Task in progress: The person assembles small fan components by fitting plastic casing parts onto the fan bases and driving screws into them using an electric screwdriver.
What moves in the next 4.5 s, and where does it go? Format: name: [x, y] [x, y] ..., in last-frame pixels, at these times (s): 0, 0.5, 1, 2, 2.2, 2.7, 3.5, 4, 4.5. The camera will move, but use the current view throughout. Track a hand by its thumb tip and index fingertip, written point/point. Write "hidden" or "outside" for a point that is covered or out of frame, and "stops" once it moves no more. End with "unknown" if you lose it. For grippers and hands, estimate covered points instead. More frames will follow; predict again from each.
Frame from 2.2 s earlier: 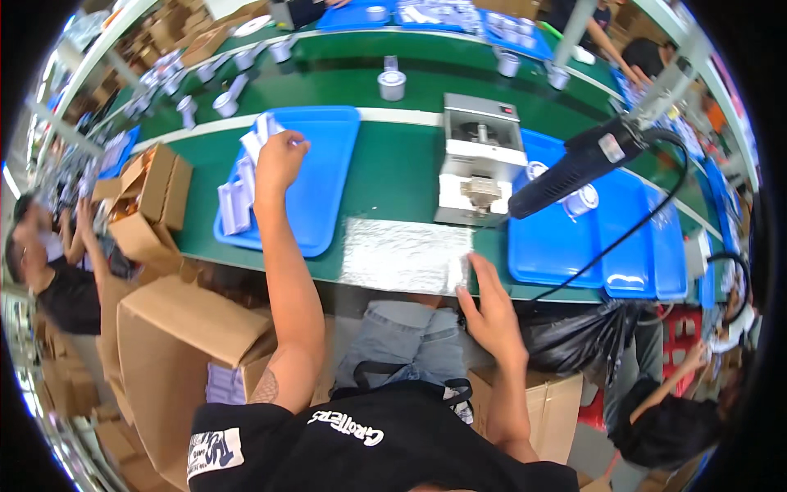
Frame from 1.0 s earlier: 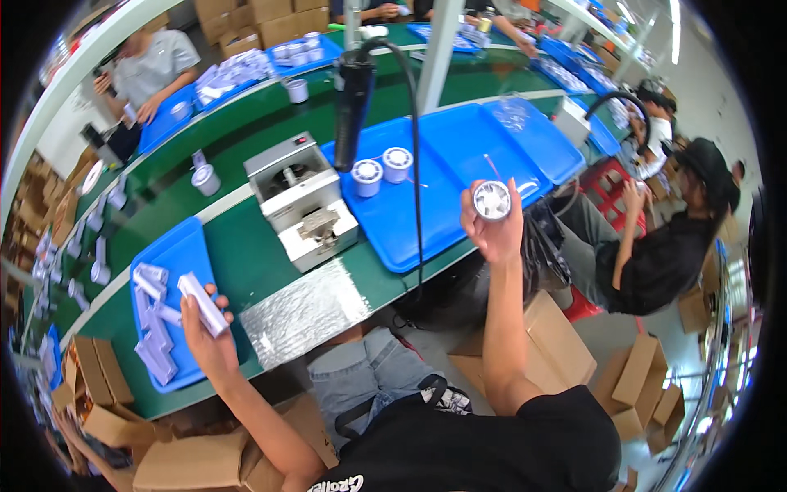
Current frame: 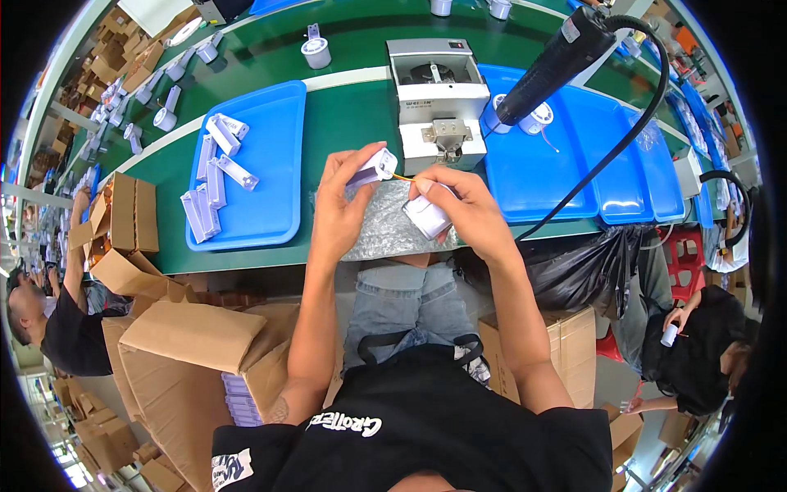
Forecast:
lavender fan handle casing: [370, 170] [353, 169] [378, 172] [427, 169] [429, 172] [452, 174] [442, 188] [430, 169] [415, 187]
round lavender fan head: [427, 215] [410, 222] [435, 222] [417, 206] [418, 209] [425, 201] [427, 202] [419, 202] [400, 215]
left hand: [373, 188]/[382, 148] [343, 185]/[373, 147] [364, 188]/[395, 154] [406, 225]/[390, 173] [429, 227]/[412, 179] [437, 224]/[426, 175] [440, 224]/[434, 178] [429, 210]/[414, 175] [414, 215]/[401, 181]
right hand: [421, 186]/[413, 200] [402, 195]/[397, 208] [431, 185]/[417, 203] [422, 197]/[430, 177] [424, 203]/[436, 177] [436, 196]/[444, 168] [440, 202]/[438, 172] [426, 221]/[442, 188] [431, 217]/[436, 212]

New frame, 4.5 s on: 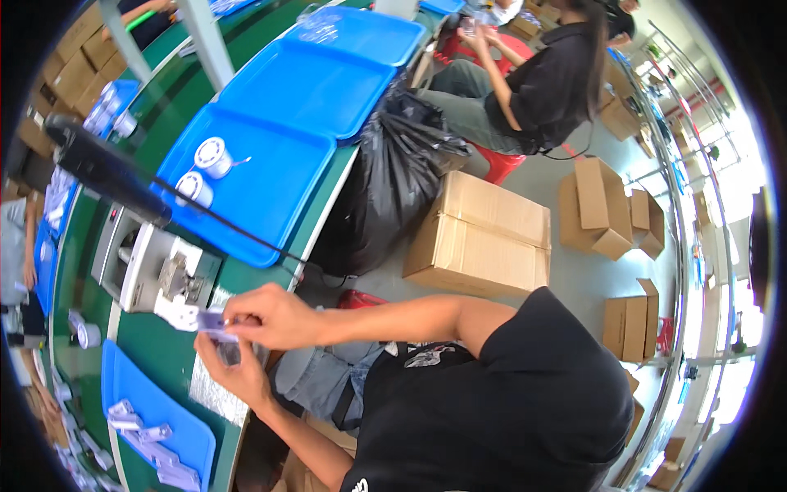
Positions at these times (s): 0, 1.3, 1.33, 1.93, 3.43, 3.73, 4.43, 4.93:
black electric screwdriver: [111, 175] [120, 225] [117, 234] [138, 222] [130, 211] [127, 241] [139, 255] [130, 248]
lavender fan handle casing: [211, 323] [199, 321] [198, 322] [196, 311] [196, 313] [197, 313] [197, 312] [200, 319]
round lavender fan head: [229, 351] [221, 328] stops
left hand: [240, 331]/[208, 324] [243, 327]/[205, 314] [243, 328]/[205, 315] stops
right hand: [236, 334]/[235, 325] [40, 207]/[50, 199] [38, 229]/[49, 218] [39, 302]/[53, 229] [46, 212]/[37, 213] [43, 263]/[51, 251] [63, 341]/[57, 277] [85, 366]/[69, 291]

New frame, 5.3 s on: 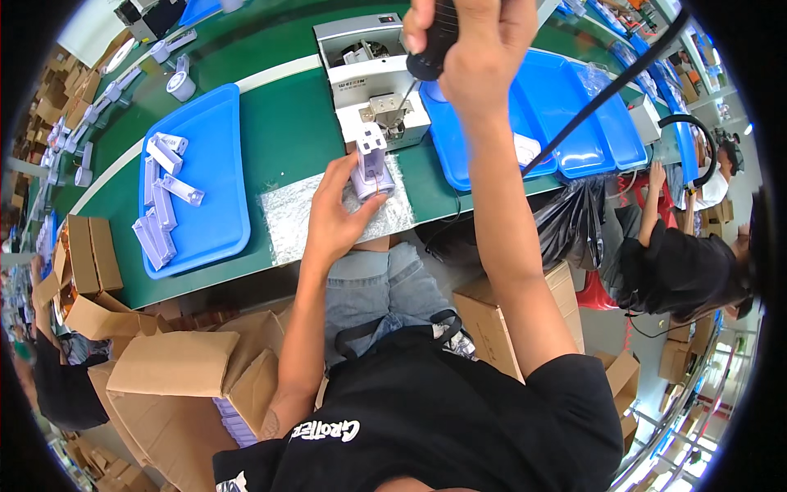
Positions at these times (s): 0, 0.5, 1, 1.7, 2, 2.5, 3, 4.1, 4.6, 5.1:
black electric screwdriver: [438, 34] [429, 46] [472, 54] [480, 26] [605, 157] [478, 67] [497, 9] stops
lavender fan handle casing: [371, 150] [373, 150] [376, 147] [377, 147] [277, 154] [276, 17] [161, 76] stops
round lavender fan head: [373, 183] [374, 183] [377, 182] [374, 183] [321, 175] [284, 41] [157, 97] stops
lavender fan handle casing: hidden hidden hidden hidden hidden hidden [157, 150] [257, 153] [308, 138] [320, 147]
round lavender fan head: [525, 150] [525, 150] [525, 150] [525, 150] [525, 150] [525, 150] [525, 150] [593, 217] [393, 193] [377, 183]
left hand: [381, 200]/[363, 154] [382, 199]/[364, 155] [384, 198]/[363, 153] [387, 197]/[367, 150] [341, 193]/[305, 146] [288, 29]/[275, 41] [177, 144]/[171, 148] [256, 167]/[271, 149] [329, 143]/[321, 130] [342, 158]/[325, 130]
right hand: outside outside [434, 41]/outside [414, 58]/[398, 3] [637, 193]/[589, 72] [393, 186]/[396, 169] [393, 200]/[393, 166] [609, 185]/[601, 191] [366, 167]/[360, 166] [359, 178]/[365, 151]

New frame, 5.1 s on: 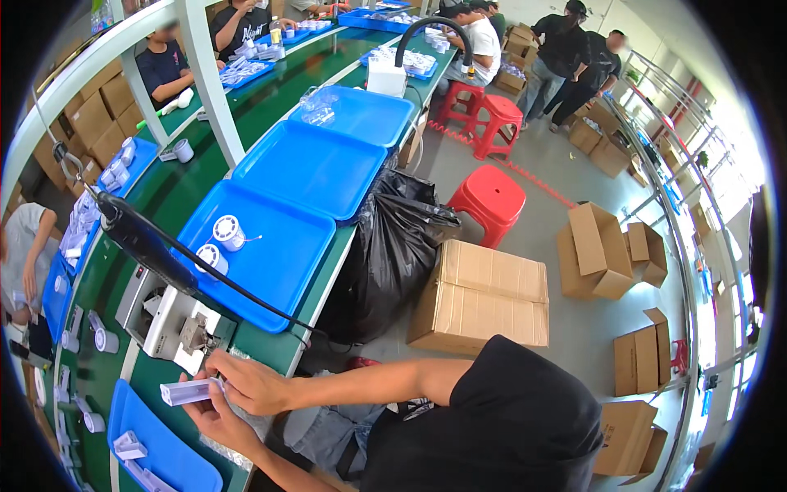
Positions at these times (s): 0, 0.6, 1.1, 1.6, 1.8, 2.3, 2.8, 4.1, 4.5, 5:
lavender fan handle casing: [191, 391] [210, 376] [211, 370] [228, 356] [236, 360] [239, 358] [212, 375] [217, 382] [220, 384] [224, 381]
round lavender fan head: [228, 391] [247, 395] [239, 392] [237, 386] [237, 387] [236, 385] [231, 399] [236, 407] [242, 404] [249, 404]
left hand: [206, 386]/[183, 377] [260, 391]/[208, 383] [257, 389]/[213, 383] [260, 388]/[220, 376] [258, 390]/[221, 377] [259, 390]/[219, 374] [244, 393]/[215, 386] [245, 393]/[217, 385] [247, 401]/[217, 390] [258, 397]/[223, 388]
right hand: [225, 389]/[210, 372] [225, 394]/[210, 369] [234, 386]/[212, 361] [236, 376]/[217, 359] [242, 380]/[217, 362] [243, 382]/[221, 363] [234, 398]/[215, 376] [236, 401]/[232, 389] [264, 402]/[254, 396] [182, 332]/[165, 254]

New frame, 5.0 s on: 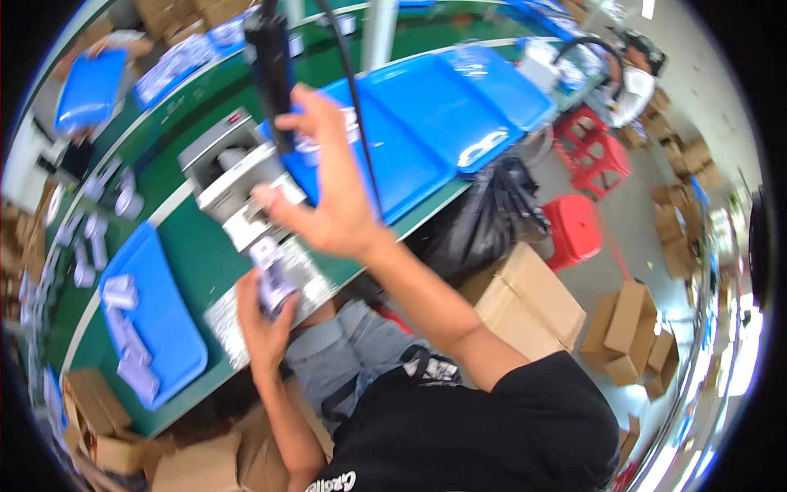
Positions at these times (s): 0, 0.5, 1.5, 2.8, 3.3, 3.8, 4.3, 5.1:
black electric screwdriver: [272, 76] [256, 98] [244, 150] [259, 157] [254, 141] [241, 162] [256, 184] [247, 200]
lavender fan handle casing: [268, 264] [272, 252] [268, 250] [277, 238] [269, 250] [270, 243] [272, 240] [275, 248]
round lavender fan head: [279, 299] [285, 281] [281, 274] [285, 269] stops
left hand: [294, 297]/[263, 272] [300, 289]/[267, 261] [296, 286]/[263, 256] stops
right hand: [271, 193]/[302, 102] [252, 79]/[257, 38] [279, 35]/[193, 61] [306, 137]/[197, 148] [267, 17]/[197, 46] [191, 89]/[187, 102] [140, 189]/[169, 132] [164, 206]/[177, 163]

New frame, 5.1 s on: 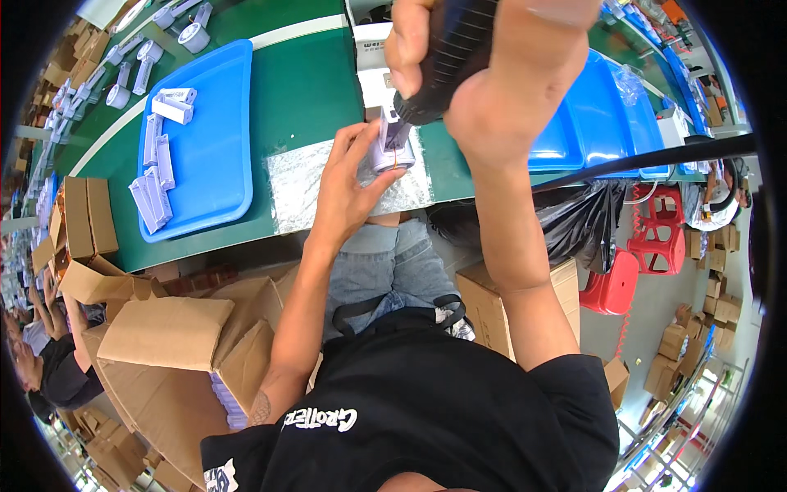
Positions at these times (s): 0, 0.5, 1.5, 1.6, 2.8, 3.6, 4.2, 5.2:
black electric screwdriver: [453, 55] [465, 16] [499, 50] [498, 50] [504, 53] [542, 10] stops
lavender fan handle casing: [393, 127] [393, 120] [393, 123] [393, 124] outside outside stops
round lavender fan head: [393, 155] [391, 155] [392, 156] [392, 156] [305, 2] [279, 5] stops
lavender fan handle casing: hidden hidden hidden hidden [177, 99] [191, 97] [175, 66] [306, 104]
round lavender fan head: hidden hidden hidden hidden hidden [518, 58] [518, 58] [392, 180]
left hand: [399, 174]/[380, 126] [396, 175]/[378, 127] [397, 175]/[379, 124] [398, 175]/[379, 124] outside/[292, 3] [205, 95]/[182, 86] [184, 73]/[175, 72] [297, 100]/[324, 92]

